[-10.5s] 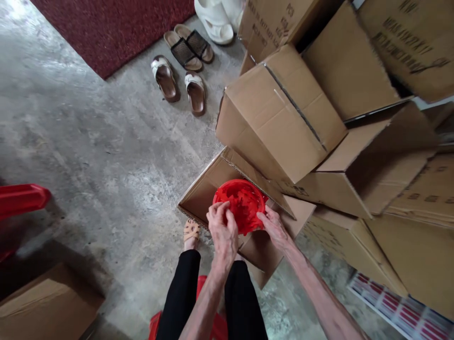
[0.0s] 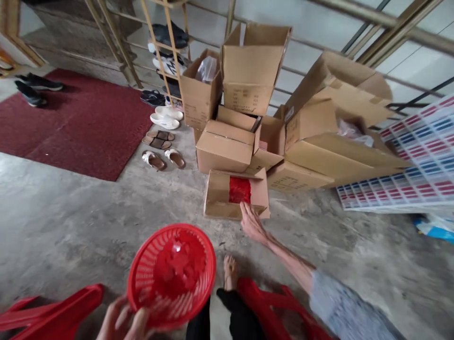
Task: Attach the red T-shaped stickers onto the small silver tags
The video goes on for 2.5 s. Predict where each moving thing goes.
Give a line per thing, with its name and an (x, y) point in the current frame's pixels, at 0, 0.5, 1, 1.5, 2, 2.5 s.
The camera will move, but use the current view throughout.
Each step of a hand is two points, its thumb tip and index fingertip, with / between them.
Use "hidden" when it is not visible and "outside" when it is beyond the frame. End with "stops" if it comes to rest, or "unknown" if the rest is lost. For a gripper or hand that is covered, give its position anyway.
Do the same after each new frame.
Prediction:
open cardboard box of red stickers: (236, 195) (236, 195) (236, 195) (236, 191) (236, 183) (236, 183)

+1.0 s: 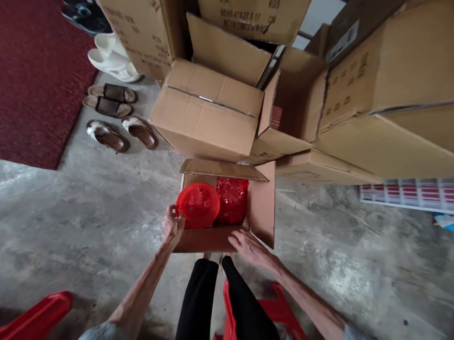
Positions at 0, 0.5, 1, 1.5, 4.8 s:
handful of red T-shaped stickers: hidden hidden (228, 195) (232, 197) (223, 207)
left hand: (183, 206)/(181, 207) (228, 225)/(226, 223) unknown
right hand: (229, 241)/(229, 236) (227, 188)/(228, 183) (225, 190)/(226, 184) (227, 203)/(227, 201) (222, 209)/(221, 203)

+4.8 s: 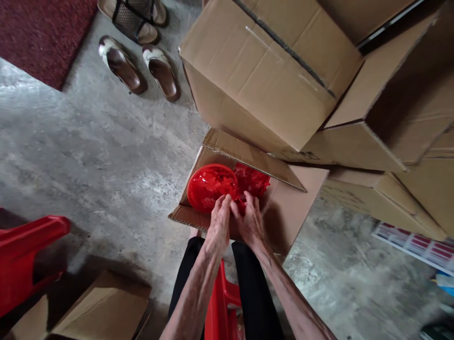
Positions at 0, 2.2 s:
red plastic basket: (212, 188) (216, 263)
right hand: (236, 203)/(236, 194) (282, 248)/(252, 224)

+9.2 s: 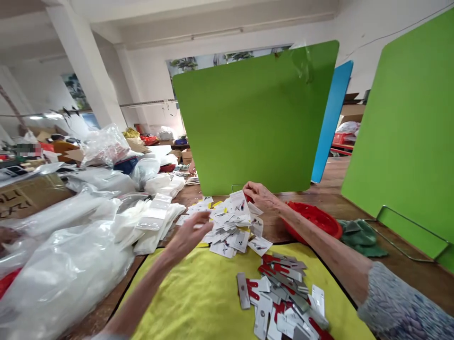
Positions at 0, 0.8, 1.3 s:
left hand: (221, 207)/(218, 201) (244, 206)/(239, 201) (253, 209)/(241, 206)
right hand: (238, 191)/(239, 193) (253, 195)/(252, 195) (251, 195)/(251, 195)

